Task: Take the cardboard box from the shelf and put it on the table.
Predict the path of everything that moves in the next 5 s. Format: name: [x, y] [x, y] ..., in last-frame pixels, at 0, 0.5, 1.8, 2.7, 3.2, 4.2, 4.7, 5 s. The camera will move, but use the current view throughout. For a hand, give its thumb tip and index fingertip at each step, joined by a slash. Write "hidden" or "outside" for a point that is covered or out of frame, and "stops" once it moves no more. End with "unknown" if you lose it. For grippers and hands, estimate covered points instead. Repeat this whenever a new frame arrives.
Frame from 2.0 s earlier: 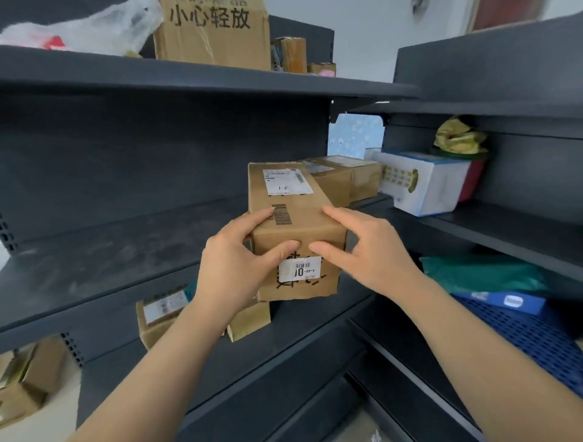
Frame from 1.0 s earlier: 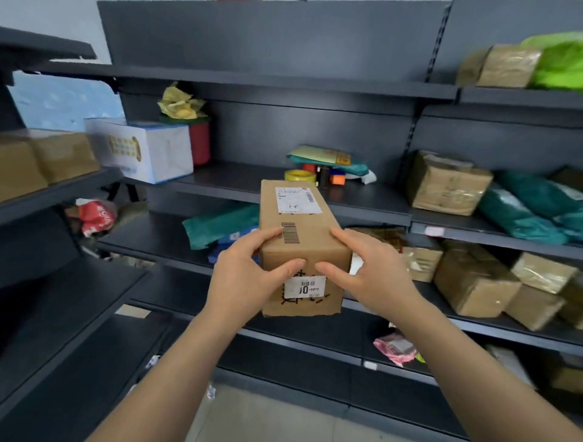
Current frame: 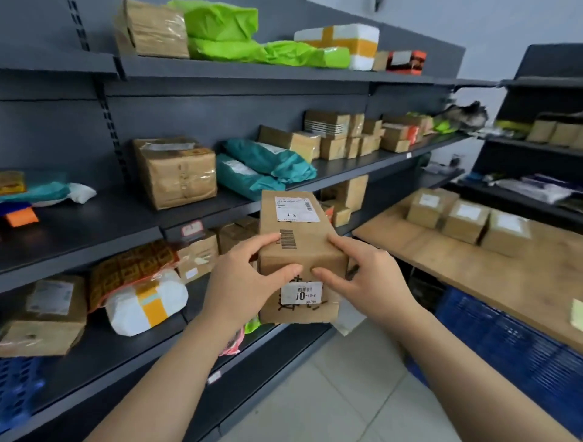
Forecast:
long cardboard box with barcode: [299, 253] [463, 215] [579, 188] outside outside [580, 208] hidden hidden
left hand: [300, 266]/[282, 230] [431, 237]/[416, 208] [570, 204]/[565, 191] [572, 240]/[562, 223] [560, 247]/[554, 231] [459, 206]/[445, 203] [368, 226]/[351, 224] [309, 250]/[294, 245]
right hand: [313, 269]/[324, 229] [442, 242]/[456, 213] [579, 211]/outside outside [574, 252]/[579, 247] [466, 209]/[462, 198] [376, 219]/[363, 210] [317, 231]/[299, 221]

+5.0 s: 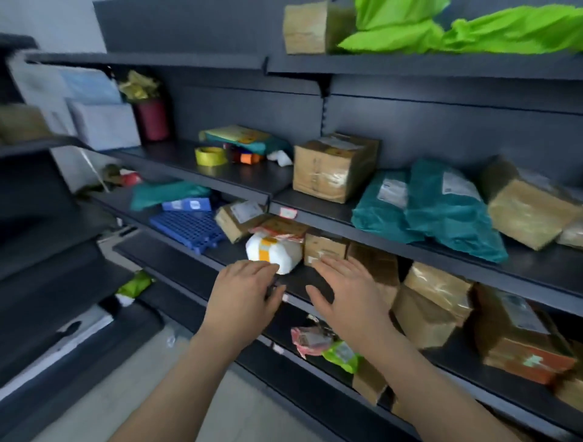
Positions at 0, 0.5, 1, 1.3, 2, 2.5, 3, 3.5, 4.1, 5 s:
small cardboard box with pen marking: hidden outside outside outside outside outside outside outside outside [41, 178]
left hand: [281, 291]/[275, 273] [159, 256]/[150, 244] [1, 228]/outside outside outside outside outside outside outside [4, 189]/[12, 159]
right hand: [310, 285]/[313, 260] [188, 238]/[188, 224] [44, 207]/[44, 193] outside outside outside outside outside outside [23, 188]/[49, 168]

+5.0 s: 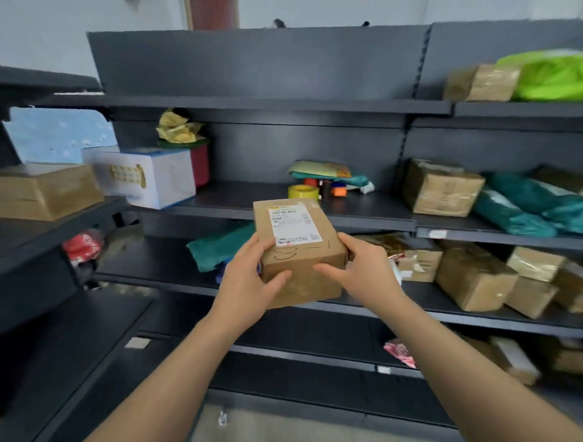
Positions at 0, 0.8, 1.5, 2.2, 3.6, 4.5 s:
small cardboard box with pen marking: [298, 250] outside outside outside hidden hidden
left hand: [289, 272]/[278, 234] outside outside outside unknown
right hand: [314, 265]/[321, 236] outside outside outside unknown

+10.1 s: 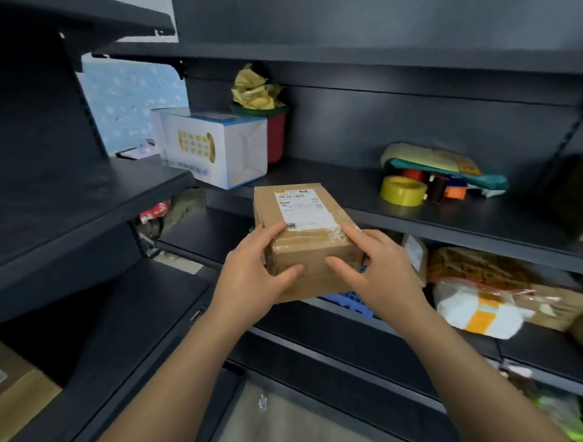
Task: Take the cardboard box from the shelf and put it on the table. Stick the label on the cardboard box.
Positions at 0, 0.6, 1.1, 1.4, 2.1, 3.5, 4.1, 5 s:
taped cardboard box: [305, 240] [562, 361] outside outside hidden hidden hidden hidden
left hand: [303, 267]/[287, 217] [574, 411]/[571, 328] outside unknown
right hand: [328, 259]/[341, 220] outside outside unknown

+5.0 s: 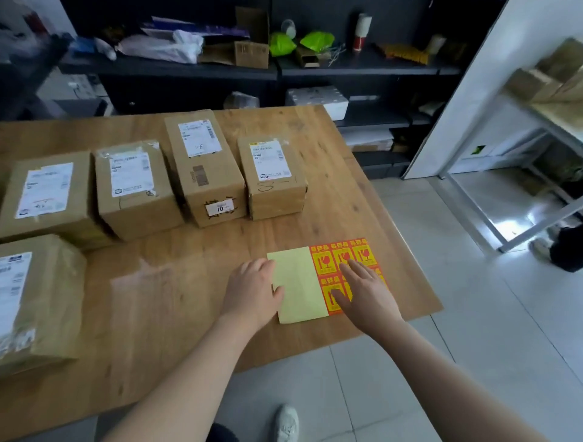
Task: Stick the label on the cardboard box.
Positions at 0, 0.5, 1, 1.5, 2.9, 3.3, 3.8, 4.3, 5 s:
yellow sheet of fragile stickers: [323, 280] [318, 288] [289, 321] [276, 327] [279, 326] [284, 330] [287, 334] [283, 326] [267, 325]
red and yellow fragile label: [322, 260] [322, 260] [322, 260] [264, 298] [272, 288] [275, 288] [279, 289] [282, 302] [286, 302]
left hand: [285, 279]/[274, 254] [294, 297]/[270, 260] [260, 315]/[242, 299] [249, 310]/[250, 320] [262, 295]/[257, 316] [264, 305]/[260, 302] [264, 302]/[269, 302] [249, 307]/[254, 309] [237, 308]/[239, 295]
right hand: [331, 286]/[340, 256] [324, 291]/[333, 261] [288, 322]/[291, 286] [265, 323]/[265, 307] [276, 298]/[273, 305] [275, 307]/[274, 310] [268, 302]/[267, 299] [288, 299]/[285, 305] [294, 298]/[290, 301]

